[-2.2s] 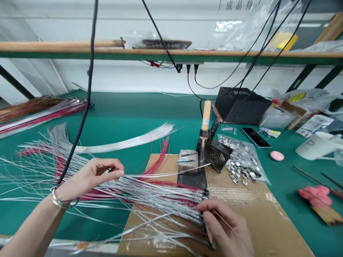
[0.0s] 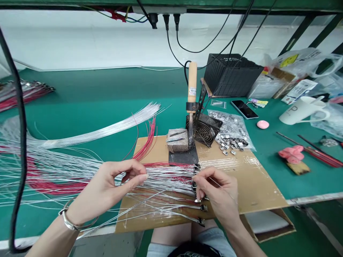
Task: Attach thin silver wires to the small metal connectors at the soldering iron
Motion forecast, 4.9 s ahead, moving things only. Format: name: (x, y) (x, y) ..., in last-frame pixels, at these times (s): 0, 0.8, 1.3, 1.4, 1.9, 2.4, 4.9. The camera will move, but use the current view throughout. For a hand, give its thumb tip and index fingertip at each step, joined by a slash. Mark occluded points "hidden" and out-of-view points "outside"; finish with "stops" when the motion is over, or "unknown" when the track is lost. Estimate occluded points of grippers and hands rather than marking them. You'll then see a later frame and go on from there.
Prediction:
thin silver-white wires: (150, 176) (150, 179) (152, 179) (152, 179) (153, 179) (154, 179) (139, 158)
thin solder wire: (224, 186) (221, 185) (218, 186) (217, 186) (217, 186) (216, 187) hidden
left hand: (147, 176)/(143, 183) (147, 180)/(143, 188) (149, 179)/(146, 187) (150, 179)/(146, 188) (151, 179)/(147, 188) (152, 180)/(149, 187) (52, 103)/(47, 114)
right hand: (192, 176)/(196, 184) (192, 175)/(196, 183) (191, 177)/(194, 188) (189, 178)/(193, 187) (189, 178)/(194, 188) (189, 176)/(194, 188) (226, 176)/(227, 183)

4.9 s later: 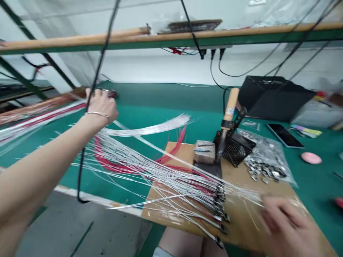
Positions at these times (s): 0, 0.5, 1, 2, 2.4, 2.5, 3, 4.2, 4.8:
thin silver-white wires: (174, 158) (212, 184) (210, 178) (213, 180) (214, 179) (214, 180) (217, 182) (217, 184) (214, 181)
thin solder wire: hidden (237, 204) (238, 200) (241, 201) (243, 202) (243, 202) (245, 201) (244, 203) hidden
left hand: (128, 107)/(124, 113) (211, 183)/(213, 186) (212, 176)/(209, 186) (214, 180)/(213, 183) (212, 180)/(215, 183) (214, 180)/(214, 187) (219, 183)/(218, 189) (222, 185)/(217, 192) (218, 180)/(214, 187)
right hand: (255, 200)/(255, 210) (219, 188)/(219, 200) (216, 187)/(216, 190) (220, 184)/(221, 193) (221, 185)/(221, 192) (221, 185)/(221, 193) (223, 184)/(222, 192) (223, 186)/(224, 196) (254, 185)/(232, 179)

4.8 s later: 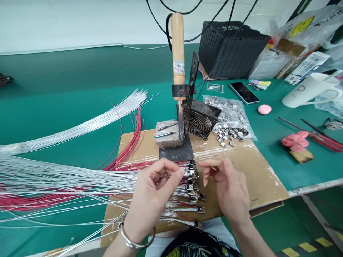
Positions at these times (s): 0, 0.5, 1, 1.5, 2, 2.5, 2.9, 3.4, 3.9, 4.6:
left hand: (185, 169)/(182, 178) (190, 174)/(188, 182) (188, 171)/(187, 178) (189, 174)/(189, 182) (187, 173)/(187, 179) (186, 174)/(187, 179) (186, 170)/(187, 174) (185, 168)/(183, 168) (185, 169)/(184, 172) (187, 173)/(185, 175)
right hand: (225, 159)/(201, 162) (205, 168)/(187, 171) (193, 172)/(189, 171) (194, 171)/(194, 175) (192, 167)/(193, 175) (192, 167)/(193, 177) (192, 164)/(190, 171) (188, 167)/(188, 172) (200, 171)/(190, 165) (193, 169)/(189, 172)

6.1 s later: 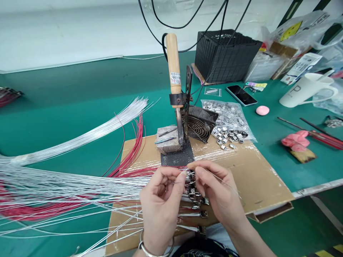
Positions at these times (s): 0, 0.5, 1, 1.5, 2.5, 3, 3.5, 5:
thin silver-white wires: (180, 176) (178, 176) (180, 178) (182, 177) (175, 170) stops
thin solder wire: (223, 183) (221, 185) (221, 184) (221, 185) (258, 164) (255, 175) (237, 175) (219, 180)
small metal connector: hidden hidden hidden hidden (232, 146) (231, 147) (206, 162) (187, 168)
left hand: (186, 174)/(183, 178) (185, 173)/(182, 177) (183, 177)/(182, 179) (185, 179)/(185, 179) (179, 170)/(177, 169) (180, 171)/(178, 170) (179, 168)/(177, 168) (183, 170)/(182, 173)
right hand: (196, 168)/(189, 170) (200, 172)/(190, 172) (192, 174)/(189, 176) (194, 172)/(195, 183) (234, 150)/(230, 148) (229, 158)/(229, 159) (208, 160)/(208, 163) (190, 165)/(186, 166)

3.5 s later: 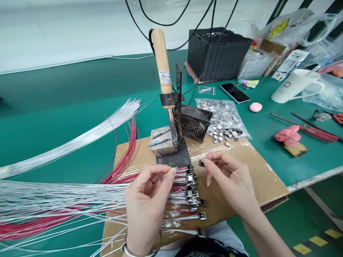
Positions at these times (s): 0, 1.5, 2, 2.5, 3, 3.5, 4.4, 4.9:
thin silver-white wires: (170, 172) (172, 173) (170, 169) (168, 162) (166, 156) stops
thin solder wire: (234, 174) (216, 181) (213, 176) (209, 177) (208, 170) stops
small metal connector: (202, 163) (182, 171) (182, 164) (180, 156) (178, 151) stops
left hand: (174, 171)/(172, 171) (178, 172)/(177, 177) (179, 166)/(176, 171) (179, 158)/(176, 162) (177, 153)/(174, 156) stops
right hand: (204, 160)/(204, 164) (185, 168)/(181, 168) (204, 162)/(194, 152) (191, 165)/(195, 172) (188, 160)/(190, 165) stops

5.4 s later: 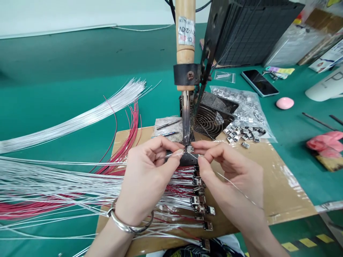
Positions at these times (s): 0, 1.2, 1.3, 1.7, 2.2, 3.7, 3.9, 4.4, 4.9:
thin silver-white wires: (173, 155) (173, 157) (173, 157) (173, 158) (174, 159) (177, 186) (178, 184) (177, 181) (174, 171)
thin solder wire: (227, 181) (227, 182) (227, 182) (228, 182) (227, 183) (231, 192) (229, 190) (226, 186) (236, 190)
small metal connector: (190, 149) (189, 150) (189, 150) (189, 151) (189, 153) (194, 183) (193, 181) (193, 178) (192, 167)
left hand: (185, 152)/(184, 155) (185, 153)/(185, 156) (185, 153)/(185, 156) (186, 154)/(186, 157) (186, 155)/(185, 158) (185, 185)/(181, 194) (187, 183)/(181, 192) (187, 178)/(180, 188) (187, 167)/(177, 176)
right hand: (200, 160)/(202, 169) (198, 160)/(200, 168) (198, 159)/(200, 167) (198, 158)/(199, 166) (198, 159)/(199, 165) (198, 178)/(196, 188) (197, 178)/(195, 188) (195, 174)/(193, 183) (216, 162)/(203, 156)

